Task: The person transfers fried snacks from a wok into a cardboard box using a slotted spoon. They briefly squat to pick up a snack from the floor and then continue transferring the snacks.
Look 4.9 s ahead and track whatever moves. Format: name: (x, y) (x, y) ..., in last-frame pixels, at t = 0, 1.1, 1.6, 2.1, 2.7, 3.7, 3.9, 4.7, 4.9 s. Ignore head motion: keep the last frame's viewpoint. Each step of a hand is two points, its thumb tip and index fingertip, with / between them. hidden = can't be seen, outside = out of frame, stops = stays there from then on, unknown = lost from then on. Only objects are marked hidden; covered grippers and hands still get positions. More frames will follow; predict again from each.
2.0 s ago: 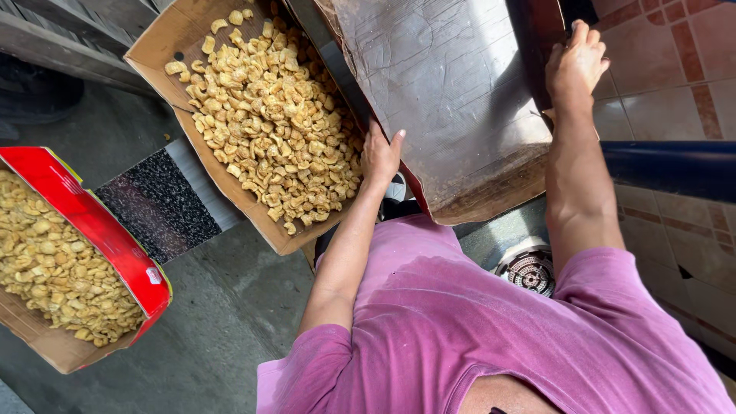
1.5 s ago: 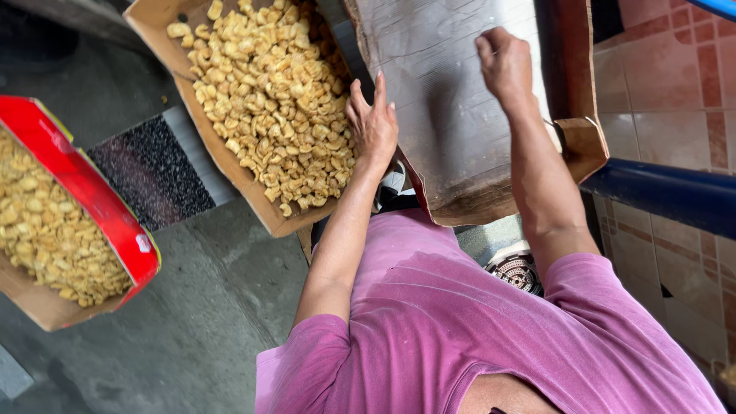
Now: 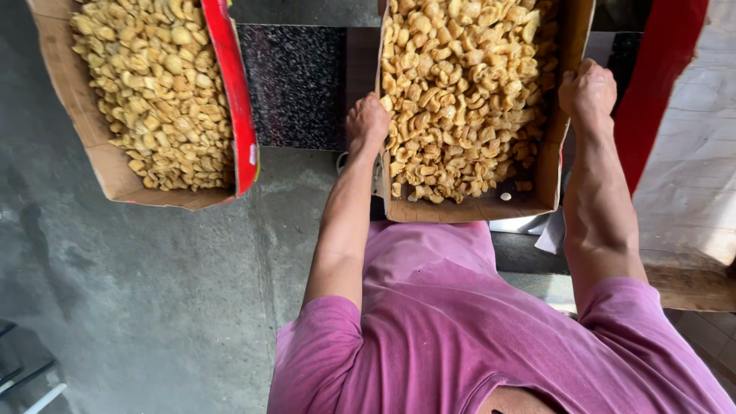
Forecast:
empty red cardboard box: (688, 161) (688, 161) (654, 181) (628, 197) (491, 132) (474, 176) (474, 176) hidden hidden
red cardboard box of fried snacks: (471, 98) (319, 76) stops
left hand: (376, 103)/(376, 102) (297, 80)/(291, 78) (606, 144)/(591, 142) (632, 143)/(619, 106) (413, 85)/(408, 58) (274, 231)/(246, 219) (218, 264)/(188, 257) outside outside
right hand: (570, 70)/(582, 73) (425, 81)/(430, 90) unknown

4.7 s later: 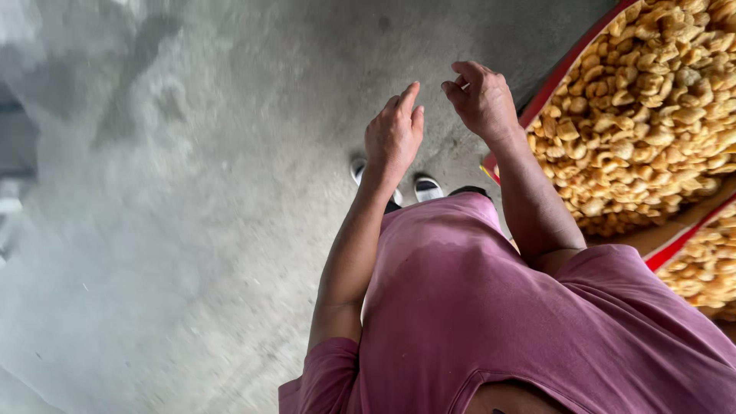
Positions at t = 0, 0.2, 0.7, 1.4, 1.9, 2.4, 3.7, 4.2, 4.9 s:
left hand: (419, 108)/(412, 83) (414, 30)/outside outside outside outside (639, 5)/(651, 9) (637, 71)/(654, 77) (637, 69)/(653, 74) (641, 55)/(651, 56)
right hand: (447, 86)/(456, 68) (441, 18)/(456, 5) outside outside (610, 12)/(608, 22) (607, 55)/(610, 60) unknown

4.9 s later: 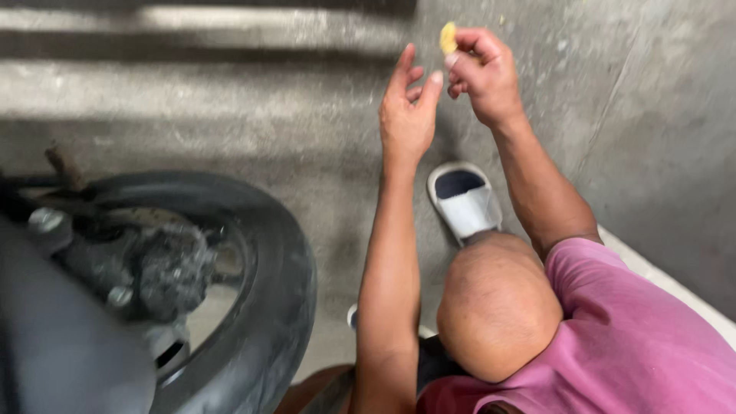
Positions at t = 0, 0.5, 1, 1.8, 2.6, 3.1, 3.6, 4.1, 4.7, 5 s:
pale yellow fried snack piece: (449, 38) (412, 221) outside hidden hidden hidden hidden hidden hidden hidden
left hand: (436, 82)/(411, 52) (418, 233)/(404, 198) outside unknown
right hand: (452, 59)/(453, 44) (433, 245)/(417, 219) outside outside outside outside unknown

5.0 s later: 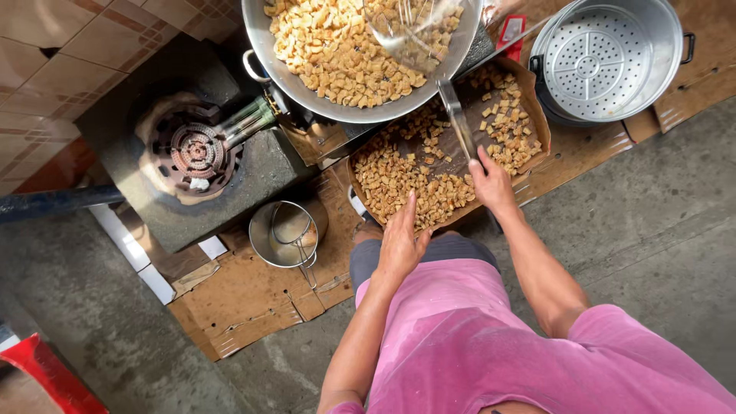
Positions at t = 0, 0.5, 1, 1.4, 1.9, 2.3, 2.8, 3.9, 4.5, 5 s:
wire skimmer with dark handle: (437, 71) (395, 14) (375, 73) (404, 86) (427, 86) (445, 71) (436, 29) (344, 49) (384, 94) (419, 95)
left hand: (427, 231)/(408, 190) (380, 184)/(358, 139) (370, 172)/(343, 130) (398, 182)/(373, 143) (422, 187)/(402, 146) (419, 182)/(401, 138) (387, 176)/(371, 133) (349, 172)/(328, 132) (392, 193)/(370, 154) (413, 198)/(390, 158)
right hand: (468, 161)/(480, 144) (440, 93)/(448, 74) (440, 120)/(443, 97) (470, 120)/(470, 96) (511, 130)/(510, 106) (513, 138)/(520, 118) (472, 107)/(479, 93) (406, 112)/(413, 90) (453, 131)/(455, 107) (496, 139)/(495, 115)

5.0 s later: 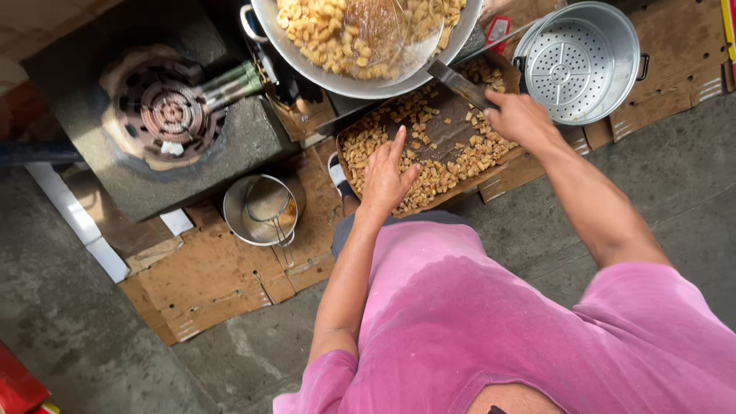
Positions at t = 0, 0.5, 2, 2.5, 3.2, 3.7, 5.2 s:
wire skimmer with dark handle: (432, 66) (455, 27) (395, 53) (442, 57) (448, 29) outside (361, 42)
left hand: (417, 167)/(399, 125) (409, 154)/(394, 108) (399, 157)/(380, 115) (433, 174)/(413, 134) (445, 120)/(444, 70) (381, 89)/(376, 38) (364, 143)/(357, 99)
right hand: (497, 119)/(498, 96) (487, 91)/(494, 77) (453, 100)/(455, 81) (502, 103)/(501, 80) (477, 94)/(488, 80) (439, 41)/(450, 32) (412, 104)/(423, 87)

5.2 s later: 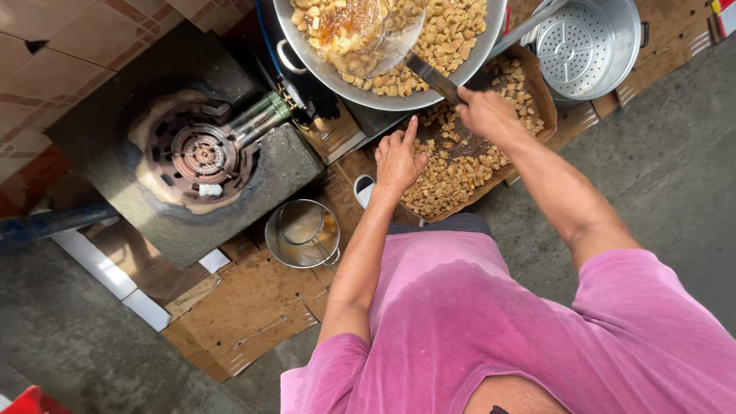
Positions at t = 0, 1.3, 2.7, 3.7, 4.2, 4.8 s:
wire skimmer with dark handle: (411, 60) (498, 66) (408, 36) (456, 74) (496, 76) outside
left hand: (426, 157)/(414, 115) (501, 166)/(487, 128) (392, 87)/(362, 43) (439, 122)/(413, 81) (448, 129)/(424, 89) (441, 96)/(427, 41)
right hand: (473, 112)/(476, 94) (548, 119)/(550, 98) (459, 80)/(460, 59) (507, 110)/(505, 91) (553, 123)/(550, 103) (504, 75)/(507, 63)

